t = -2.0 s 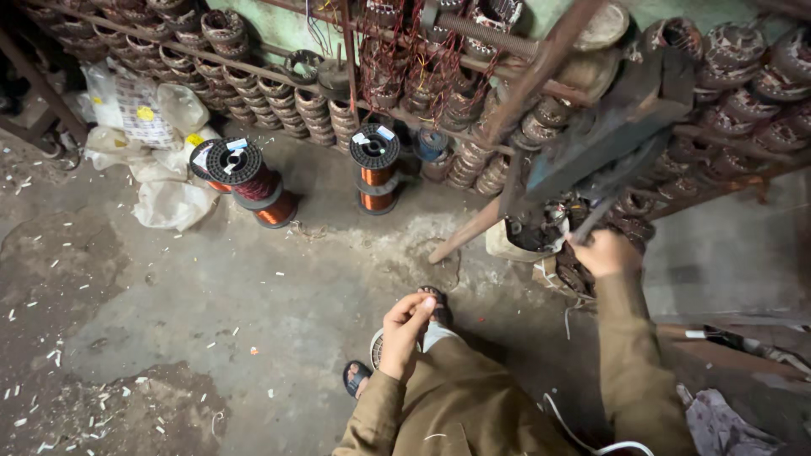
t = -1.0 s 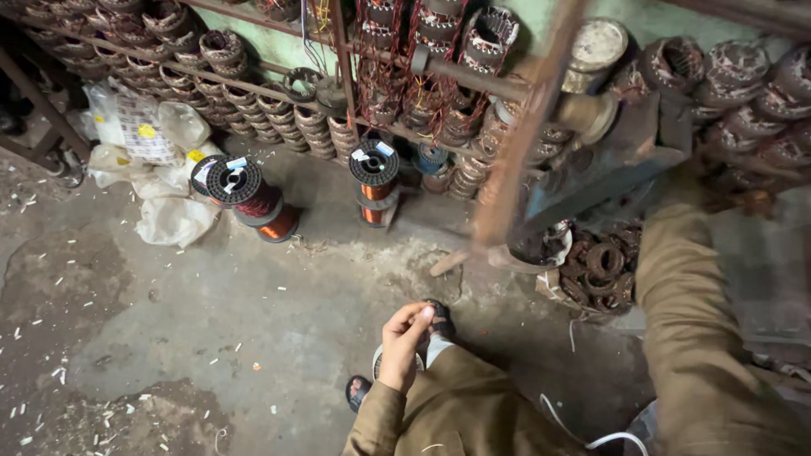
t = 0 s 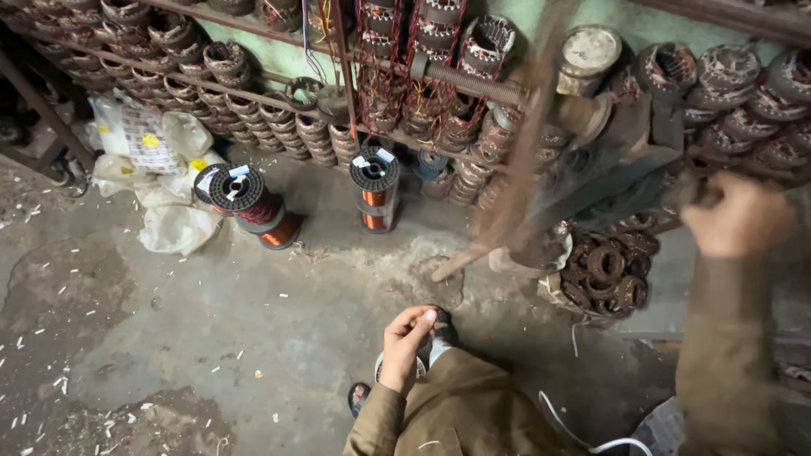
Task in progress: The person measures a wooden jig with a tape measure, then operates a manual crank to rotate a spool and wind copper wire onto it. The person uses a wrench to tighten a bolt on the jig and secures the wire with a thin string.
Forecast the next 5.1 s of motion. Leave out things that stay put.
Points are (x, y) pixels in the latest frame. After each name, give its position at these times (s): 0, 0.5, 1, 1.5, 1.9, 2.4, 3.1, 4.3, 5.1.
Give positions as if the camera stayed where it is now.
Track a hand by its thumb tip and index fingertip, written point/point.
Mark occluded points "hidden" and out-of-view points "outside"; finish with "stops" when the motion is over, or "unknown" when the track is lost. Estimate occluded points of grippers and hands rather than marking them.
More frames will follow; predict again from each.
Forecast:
metal crank handle: (694, 193) (638, 206) (612, 263) (682, 163) (598, 222) (697, 209) (590, 240) (602, 254) (621, 209)
wooden winding jig with metal pegs: (530, 120) (548, 104) (569, 132) (533, 112) (539, 105) (543, 101) (554, 123) (541, 122) (539, 98)
copper wire coil: hidden hidden hidden (511, 146) (522, 133) hidden hidden hidden (529, 122)
left hand: (431, 317)/(435, 313) (429, 319)/(432, 314) (429, 318)/(433, 314) (431, 322)/(434, 318) (433, 323)/(436, 319) (438, 321)/(439, 315) (432, 325)/(434, 318) (438, 331)/(440, 325) (441, 334)/(443, 329)
right hand: (694, 198)/(707, 205) (607, 193)/(621, 194) (605, 290)/(618, 289) (653, 164)/(672, 158) (579, 238)/(596, 233) (699, 223)/(713, 211) (572, 256)/(590, 245) (598, 275)/(612, 265) (582, 205)/(592, 196)

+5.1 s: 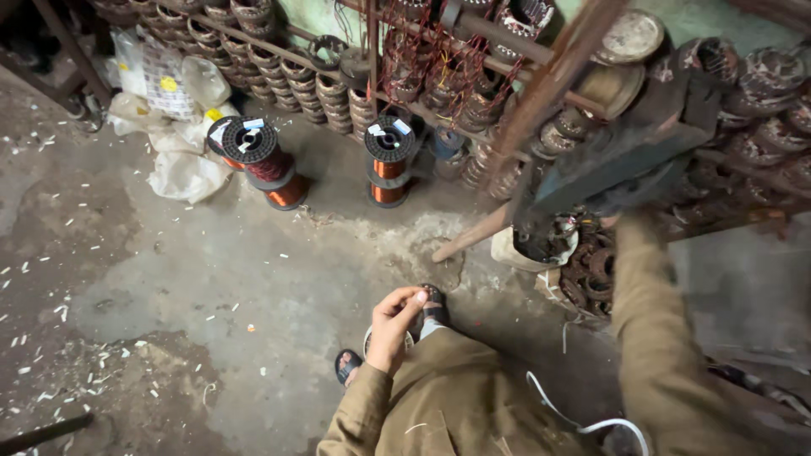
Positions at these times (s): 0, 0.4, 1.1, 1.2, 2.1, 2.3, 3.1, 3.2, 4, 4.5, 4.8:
metal crank handle: (621, 205) (630, 246) (613, 208) (599, 230) (635, 193) (591, 239) (650, 189) (617, 206) (610, 235) (605, 256) (741, 202)
wooden winding jig with metal pegs: (555, 82) (554, 77) (539, 107) (539, 109) (542, 110) (584, 100) (542, 100) (544, 95) (542, 109) (556, 93) (576, 100)
copper wire coil: (539, 95) (540, 88) (524, 123) (525, 120) (529, 120) (529, 117) (532, 107) (534, 102) (533, 116) (548, 96) (544, 99)
right hand: (582, 197)/(595, 190) (642, 274)/(659, 260) (587, 212)/(600, 211) (577, 237)/(590, 236) (607, 188)/(616, 185) (589, 259)/(599, 256) (628, 188)/(646, 185) (607, 211)/(624, 210) (667, 165)/(685, 159) (600, 282)/(618, 278) (727, 212)/(738, 197)

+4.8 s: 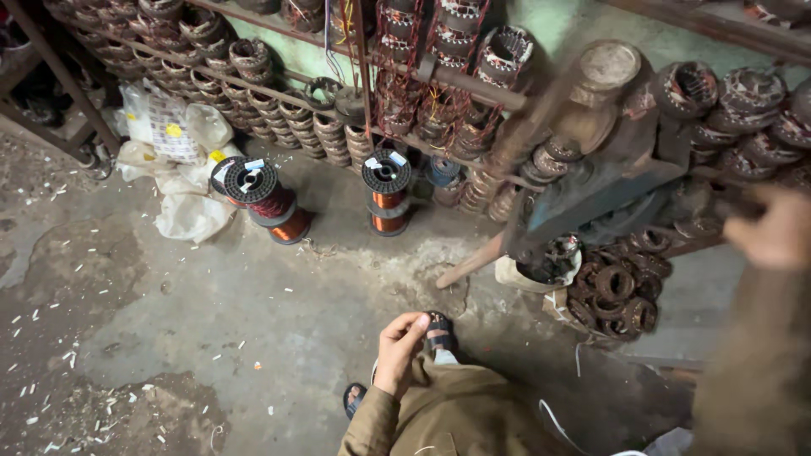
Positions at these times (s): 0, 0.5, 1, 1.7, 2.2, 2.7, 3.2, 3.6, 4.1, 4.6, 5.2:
metal crank handle: (732, 208) (596, 231) (720, 217) (596, 265) (691, 183) (597, 269) (594, 264) (592, 261) (591, 262) (590, 262) (645, 255)
wooden winding jig with metal pegs: (558, 120) (551, 140) (527, 126) (537, 113) (531, 120) (528, 127) (575, 145) (552, 118) (541, 121) (528, 124) (566, 152)
right hand: (719, 219)/(729, 203) (590, 235)/(601, 230) (709, 233)/(728, 220) (598, 288)/(617, 289) (684, 186)/(698, 179) (608, 296)/(619, 289) (698, 195)/(715, 188) (616, 288)/(630, 284) (706, 203)/(722, 195) (597, 290)/(607, 288) (663, 179)/(677, 172)

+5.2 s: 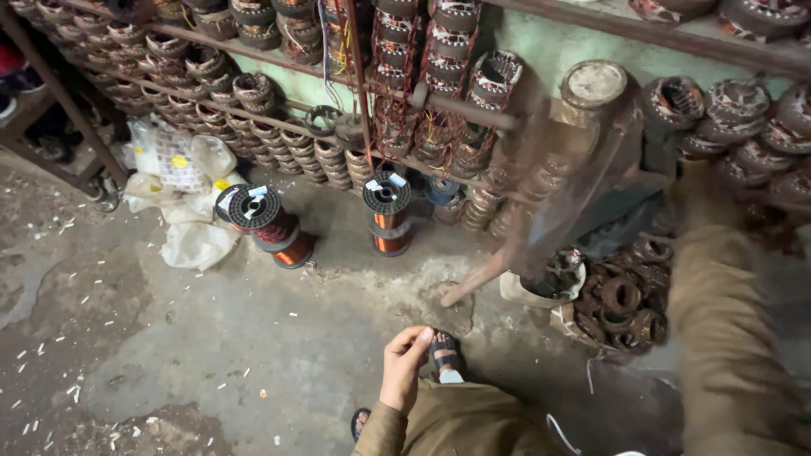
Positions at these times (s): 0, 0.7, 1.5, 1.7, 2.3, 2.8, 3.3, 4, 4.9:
metal crank handle: (642, 263) (722, 250) (601, 280) (632, 278) (623, 235) (618, 278) (615, 280) (611, 282) (633, 223)
wooden winding jig with metal pegs: (558, 165) (545, 165) (546, 134) (536, 163) (565, 165) (544, 162) (526, 131) (528, 131) (524, 139)
right hand: (654, 187)/(668, 181) (722, 269)/(722, 250) (600, 309)/(613, 304) (646, 305)/(665, 297) (620, 214)/(629, 206) (632, 302)/(640, 289) (682, 184)/(697, 174) (610, 307)/(624, 301) (609, 227)/(620, 221)

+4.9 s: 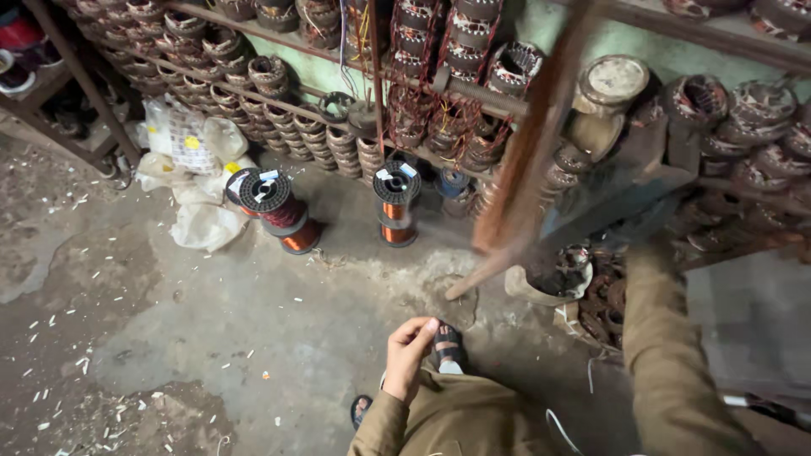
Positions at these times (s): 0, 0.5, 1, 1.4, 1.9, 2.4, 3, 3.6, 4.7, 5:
metal crank handle: (637, 228) (646, 276) (619, 266) (602, 260) (720, 239) (684, 260) (648, 281) hidden (702, 185) (650, 224)
wooden winding jig with metal pegs: (532, 139) (526, 143) (533, 131) (567, 170) (571, 167) (542, 165) (545, 123) (532, 165) (568, 176) (539, 129)
copper wire coil: (520, 146) (514, 149) (524, 131) hidden hidden hidden (535, 121) (521, 163) (529, 136) (531, 128)
right hand: (613, 231)/(624, 226) (666, 290)/(675, 293) (675, 191)/(689, 188) (589, 270)/(597, 265) (718, 240)/(728, 251) (632, 217)/(651, 210) (667, 303)/(681, 295) (649, 210)/(661, 205) (698, 205)/(719, 179) (628, 220)/(641, 209)

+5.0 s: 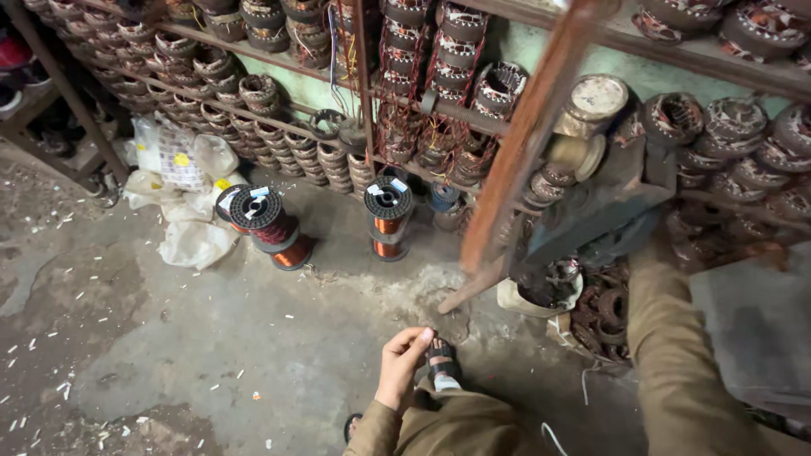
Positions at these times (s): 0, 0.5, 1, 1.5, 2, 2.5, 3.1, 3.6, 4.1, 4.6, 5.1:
metal crank handle: (637, 231) (610, 289) (704, 220) (628, 246) (587, 281) (602, 277) hidden hidden hidden hidden hidden
wooden winding jig with metal pegs: (526, 139) (542, 128) (528, 142) (552, 196) (601, 152) (606, 114) (561, 193) (499, 197) (500, 176) (518, 155) (535, 148)
copper wire coil: (516, 142) (529, 128) (515, 143) (531, 194) (577, 148) (568, 113) (513, 166) (477, 202) (462, 151) (464, 115) (495, 122)
left hand: (426, 334)/(431, 334) (427, 333)/(432, 334) (430, 335)/(435, 337) (433, 331)/(438, 333) (437, 328)/(439, 333) (442, 338)/(447, 343) (428, 345)/(428, 356) (379, 279)/(380, 250) (344, 218)/(345, 212) (419, 183)/(402, 127) (464, 201)/(459, 172)
right hand: (616, 227)/(628, 215) (618, 319)/(627, 310) (699, 224)/(716, 209) (629, 232)/(642, 226) (579, 274)/(603, 265) (592, 300)/(609, 290) (509, 268)/(482, 255) (461, 280)/(468, 263) (434, 282)/(461, 250) (427, 286)/(440, 278) (432, 289)/(439, 285)

